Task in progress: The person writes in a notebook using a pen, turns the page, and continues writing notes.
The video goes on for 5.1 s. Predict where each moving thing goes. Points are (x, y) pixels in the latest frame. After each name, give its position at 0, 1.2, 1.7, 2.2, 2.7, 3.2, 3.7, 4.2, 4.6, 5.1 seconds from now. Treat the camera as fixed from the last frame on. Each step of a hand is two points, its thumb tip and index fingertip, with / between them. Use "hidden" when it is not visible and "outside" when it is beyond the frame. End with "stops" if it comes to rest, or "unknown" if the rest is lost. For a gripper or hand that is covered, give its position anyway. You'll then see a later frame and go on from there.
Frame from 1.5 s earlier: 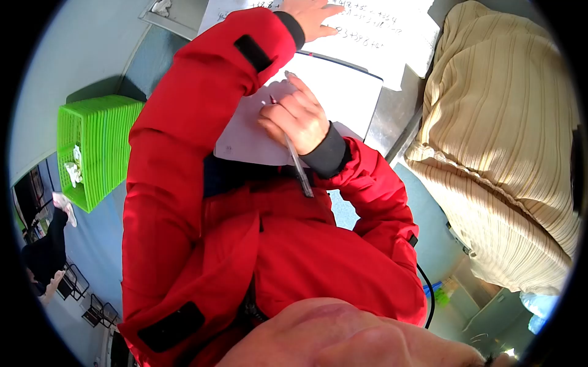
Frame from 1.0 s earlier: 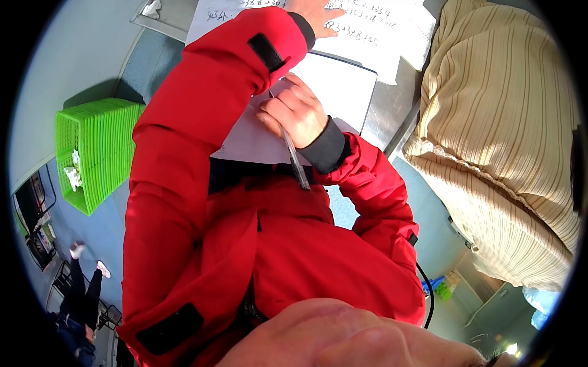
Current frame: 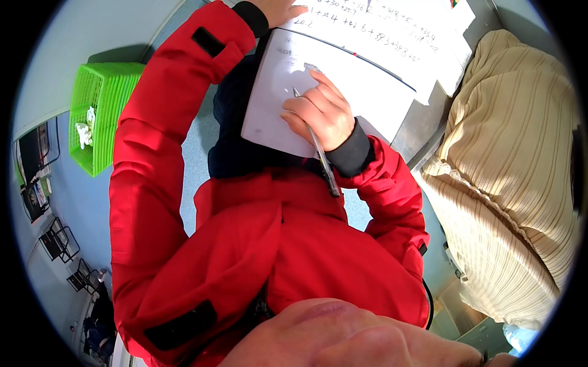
clear ballpoint pen: (317, 143) (304, 136) (303, 136) (309, 134) (313, 140) (317, 140) (326, 140) (326, 140) (327, 141) (304, 143)
left hand: (300, 8)/outside (308, 7)/outside (307, 8)/outside (320, 15)/outside (329, 26)/(332, 10) (344, 25)/(349, 8) (344, 25)/(350, 7) (344, 26)/(350, 7) (343, 23)/(349, 7) (320, 8)/outside
right hand: (289, 112)/(292, 107) (281, 106)/(284, 101) (281, 106)/(284, 101) (289, 105)/(292, 99) (293, 108)/(296, 103) (299, 110)/(304, 105) (308, 108)/(313, 105) (307, 109)/(313, 106) (309, 111)/(312, 107) (280, 113)/(280, 108)

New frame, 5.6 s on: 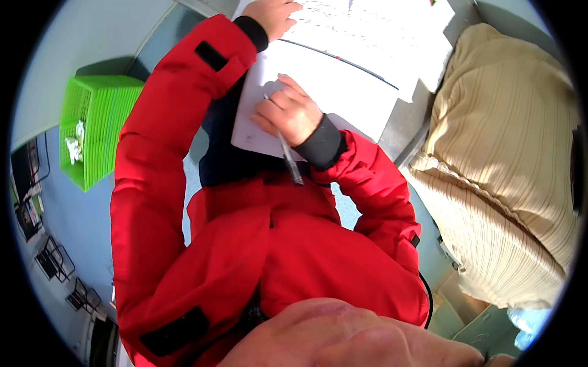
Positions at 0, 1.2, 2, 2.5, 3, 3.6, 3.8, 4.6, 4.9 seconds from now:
clear ballpoint pen: (283, 141) (289, 142) (293, 146) (295, 144) (297, 149) (300, 147) (302, 146) (325, 154) (348, 179)
left hand: (289, 16)/(299, 4) (296, 20)/(302, 7) (299, 20)/(318, 13) (277, 15)/(287, 10) (276, 16)/(286, 11) (275, 16)/(285, 10) (275, 16)/(284, 11) (254, 13)/(263, 3) (210, 92)/(209, 80)
right hand: (259, 116)/(264, 110) (266, 114)/(271, 110) (269, 116)/(276, 112) (274, 117)/(281, 113) (276, 120)/(281, 116) (280, 119)/(288, 116) (285, 117)/(292, 116) (300, 123)/(305, 120) (305, 158)/(293, 160)

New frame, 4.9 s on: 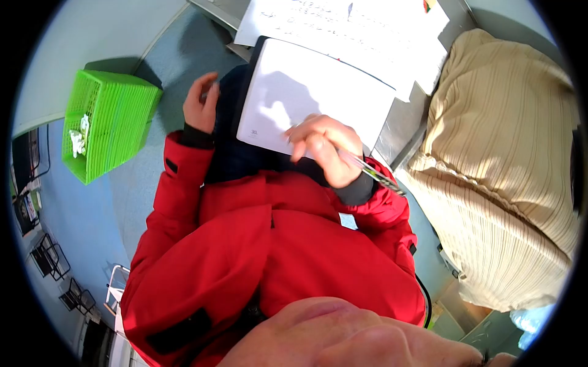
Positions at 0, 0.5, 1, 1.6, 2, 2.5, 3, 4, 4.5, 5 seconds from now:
clear ballpoint pen: (351, 159) (348, 273) (347, 269) (339, 269) (344, 263) (359, 264) (385, 265) (423, 280) (427, 237) (380, 90)
left hand: (219, 88)/(219, 77) (229, 96)/(228, 85) (229, 95)/(230, 86) (229, 95)/(230, 86) (229, 95)/(230, 86) (228, 94)/(230, 86) (229, 94)/(230, 86) (229, 94)/(230, 86) (243, 109)/(244, 90) (302, 150)/(298, 113)
right hand: (311, 137)/(299, 142) (382, 305)/(326, 330) (398, 295)/(339, 329) (382, 286)/(323, 321) (375, 279)/(330, 312) (399, 276)/(358, 312) (412, 273)/(395, 301) (436, 315)/(431, 325) (455, 248)/(441, 266) (369, 52)/(357, 47)

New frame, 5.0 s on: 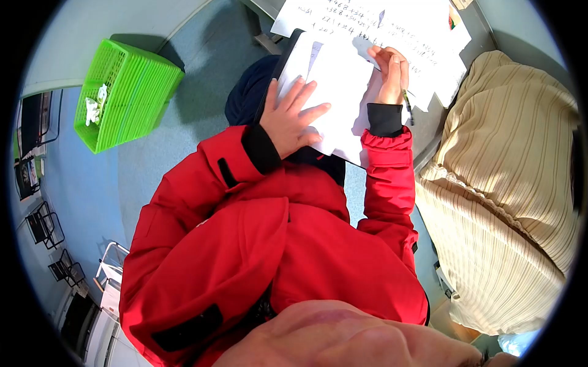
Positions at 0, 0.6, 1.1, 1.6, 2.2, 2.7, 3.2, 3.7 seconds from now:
clear ballpoint pen: (404, 95) (404, 69) stops
open notebook with black cover: (334, 97) (350, 107) stops
left hand: (325, 141)/(324, 106) (294, 116)/(290, 82) (286, 120)/(287, 88) (289, 123)/(288, 88) stops
right hand: (398, 57)/(387, 52) (416, 70)/(406, 64) stops

